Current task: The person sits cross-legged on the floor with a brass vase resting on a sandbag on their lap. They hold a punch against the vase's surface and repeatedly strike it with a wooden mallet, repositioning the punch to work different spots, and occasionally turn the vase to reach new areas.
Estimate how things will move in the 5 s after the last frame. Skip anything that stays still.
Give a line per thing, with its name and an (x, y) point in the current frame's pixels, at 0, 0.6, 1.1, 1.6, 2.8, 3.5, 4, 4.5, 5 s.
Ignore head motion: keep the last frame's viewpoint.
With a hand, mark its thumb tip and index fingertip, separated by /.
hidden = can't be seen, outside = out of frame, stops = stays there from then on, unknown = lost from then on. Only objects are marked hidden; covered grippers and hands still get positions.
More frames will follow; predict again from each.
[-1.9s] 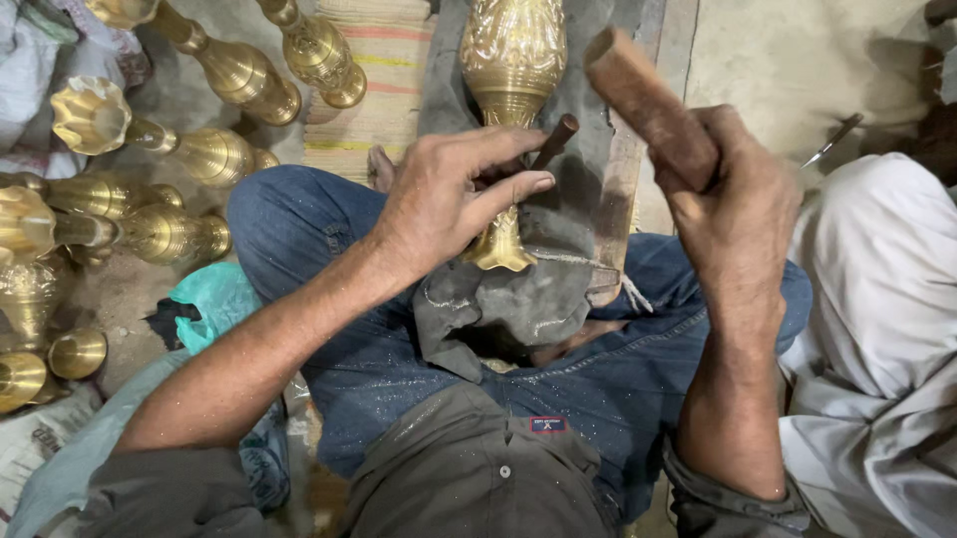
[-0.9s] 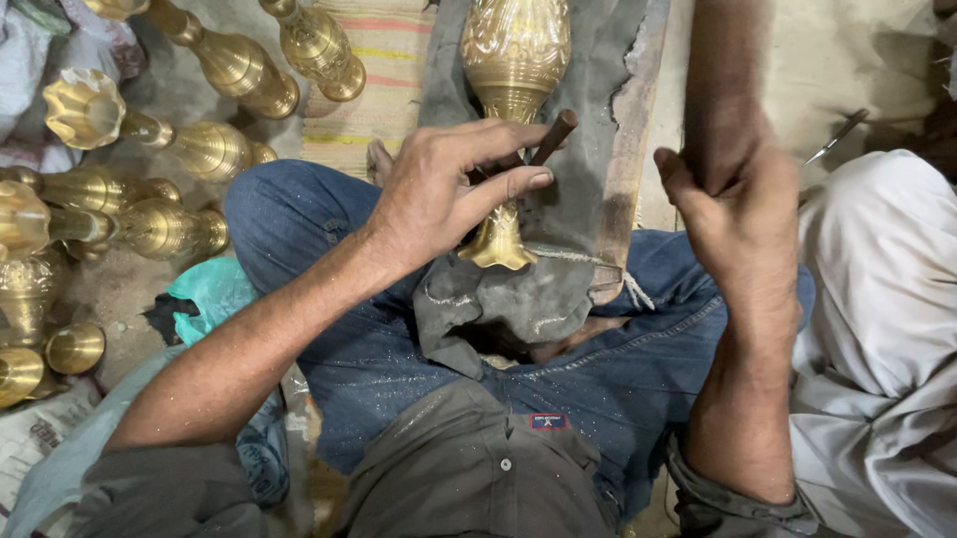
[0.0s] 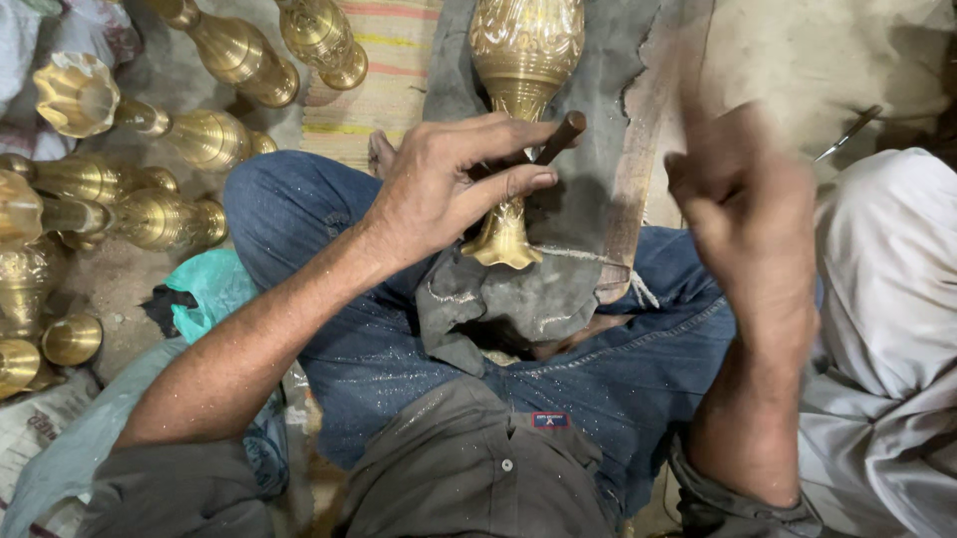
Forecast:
wooden mallet: (710, 97) (761, 96) (645, 131) (755, 99) (695, 152) (655, 112) (504, 265) (534, 264) (641, 147)
dark metal punch: (556, 142) (553, 145) (548, 145) (561, 145) (523, 140) (559, 143) (436, 138) (514, 148) (554, 155)
engraved brass vase: (522, 90) (522, 94) (521, 93) (521, 91) (530, 87) (538, 80) (544, 85) (529, 81) (522, 89)
left hand: (542, 185)/(552, 132) (535, 184)/(548, 138) (538, 181)/(542, 134) (546, 189)/(553, 138) (517, 175)/(527, 119) (546, 187)/(545, 140) (454, 165)/(448, 128) (518, 192)/(520, 141) (548, 201)/(543, 146)
right hand: (673, 167)/(702, 166) (677, 158)/(710, 148) (688, 184)/(716, 163) (704, 162)/(757, 143) (688, 189)/(722, 185) (709, 146)/(738, 134) (558, 281)/(559, 248) (565, 306)/(574, 238) (657, 211)/(668, 152)

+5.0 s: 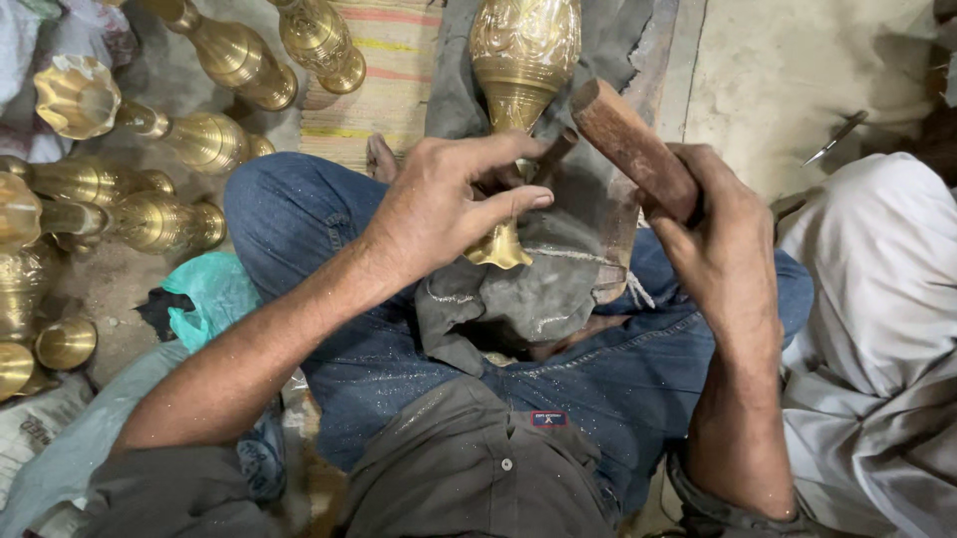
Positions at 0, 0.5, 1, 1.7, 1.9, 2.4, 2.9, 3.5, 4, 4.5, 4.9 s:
wooden mallet: (637, 149) (683, 118) (638, 151) (675, 127) (680, 120) (663, 130) (642, 143) (632, 140) (655, 125) (708, 84) (662, 120)
right hand: (653, 213)/(663, 154) (656, 178)/(694, 155) (656, 202)/(679, 167) (657, 184)/(695, 157) (655, 174)/(697, 157) (657, 192)/(681, 165) (657, 187)/(682, 158) (656, 191)/(681, 159) (668, 173)/(689, 139) (660, 150)/(702, 132) (676, 162)/(694, 135)

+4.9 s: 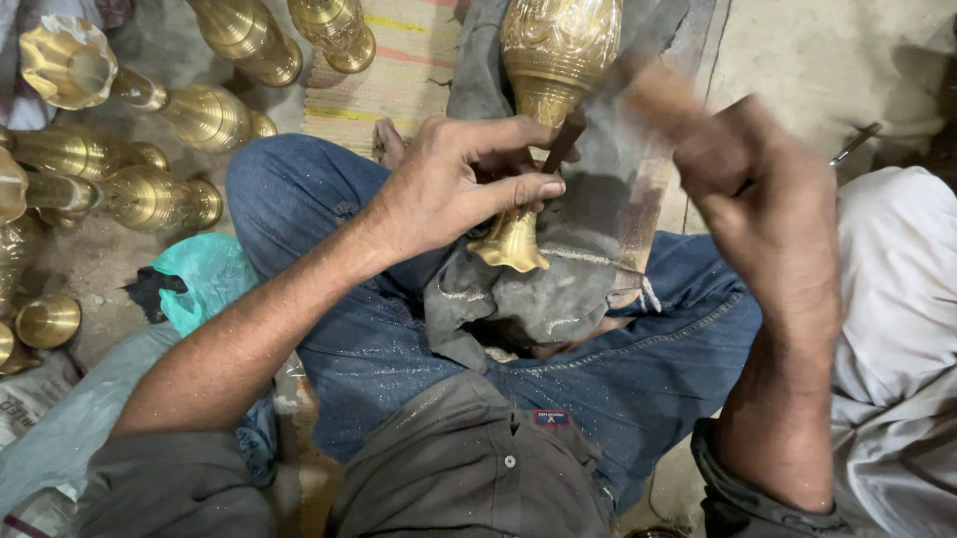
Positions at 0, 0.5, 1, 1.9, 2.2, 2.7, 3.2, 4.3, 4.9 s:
wooden mallet: (685, 123) (730, 78) (747, 74) (732, 74) (673, 114) (685, 105) (751, 64) (670, 115) (663, 121)
right hand: (696, 168)/(717, 141) (683, 154)/(730, 128) (683, 152)/(717, 119) (688, 149)/(724, 108) (695, 141)/(720, 131) (685, 142)/(722, 128) (693, 134)/(743, 120) (700, 150)/(731, 107) (705, 177)/(729, 136)

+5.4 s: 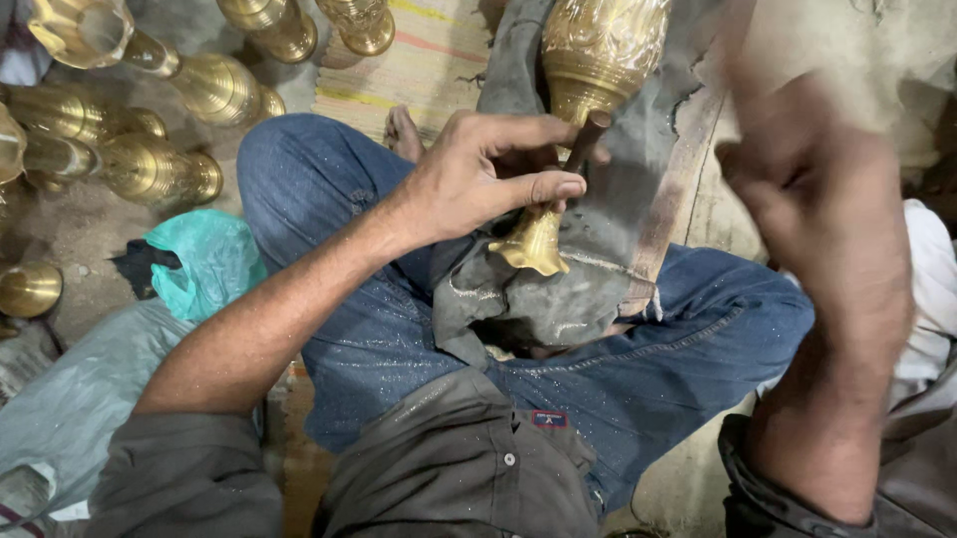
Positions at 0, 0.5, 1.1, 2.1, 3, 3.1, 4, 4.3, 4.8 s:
wooden mallet: (766, 90) (688, 130) (694, 127) (768, 73) (758, 80) (682, 118) (541, 235) (691, 167) (678, 99)
dark metal punch: (583, 146) (584, 147) (580, 144) (576, 144) (574, 140) (574, 140) (450, 121) (557, 134) (579, 134)
engraved brass vase: (586, 88) (584, 84) (585, 87) (589, 88) (591, 87) (590, 87) (588, 86) (581, 80) (569, 76)
left hand: (568, 190)/(579, 136) (574, 191)/(588, 156) (572, 188)/(590, 155) (569, 189)/(588, 154) (568, 186)/(586, 153) (568, 185)/(579, 142) (471, 155)/(470, 117) (557, 174)/(547, 133) (571, 180)/(564, 128)
right hand: (722, 167)/(754, 166) (720, 188)/(746, 149) (726, 162)/(759, 145) (703, 145)/(748, 100) (715, 133)/(767, 111) (726, 167)/(755, 128) (560, 289)/(584, 249) (649, 237)/(675, 202) (697, 147)/(724, 116)

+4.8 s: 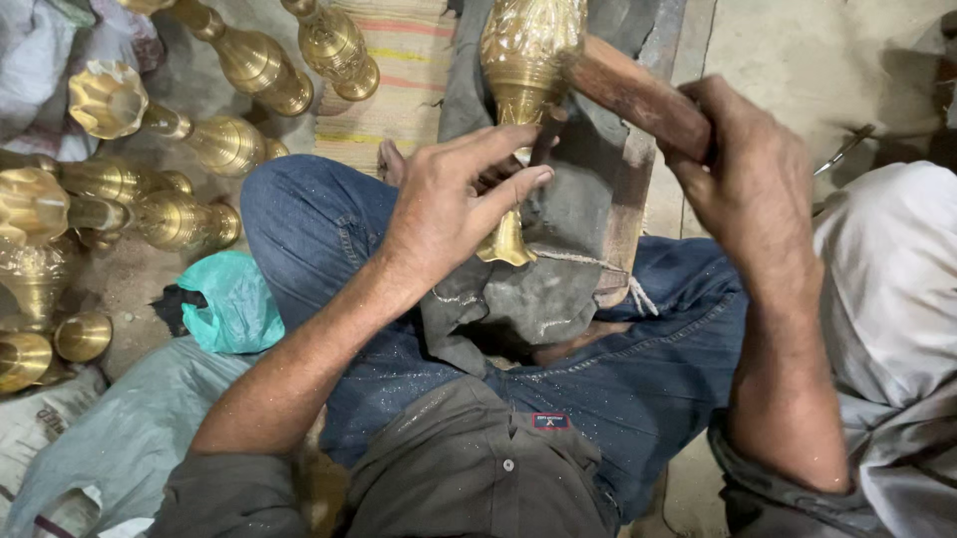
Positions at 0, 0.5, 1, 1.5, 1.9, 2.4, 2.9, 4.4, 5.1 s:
wooden mallet: (640, 99) (624, 114) (634, 97) (626, 107) (624, 108) (684, 52) (642, 87) (655, 73) (671, 51)
right hand: (665, 140)/(687, 109) (659, 163)/(677, 116) (646, 141)/(676, 118) (657, 141)/(679, 104) (656, 148)/(671, 106) (660, 110)/(696, 64) (667, 136)/(684, 70) (670, 130)/(689, 88) (656, 116)/(694, 68)

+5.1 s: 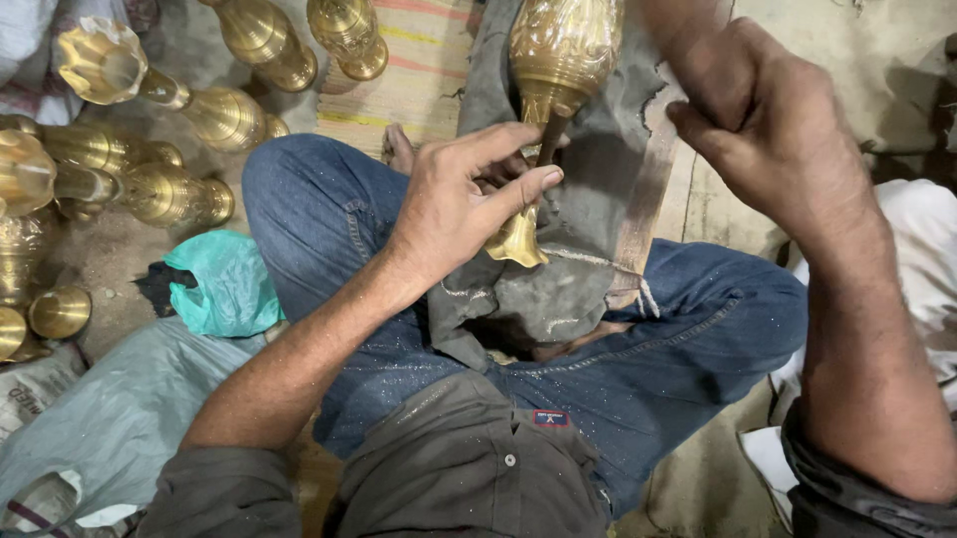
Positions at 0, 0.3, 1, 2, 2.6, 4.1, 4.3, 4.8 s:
wooden mallet: (697, 52) (634, 108) (673, 88) (638, 104) (680, 59) (684, 48) (655, 83) (680, 63)
left hand: (552, 182)/(538, 139) (550, 189)/(535, 143) (550, 185)/(537, 144) (550, 188)/(538, 148) (547, 183)/(544, 145) (554, 183)/(550, 145) (549, 187)/(542, 151) (552, 185)/(556, 146)
right hand: (675, 118)/(718, 71) (674, 150)/(694, 106) (670, 135)/(690, 98) (681, 142)/(694, 94) (658, 135)/(680, 97) (675, 115)/(709, 64) (680, 123)/(703, 79) (681, 123)/(720, 86)

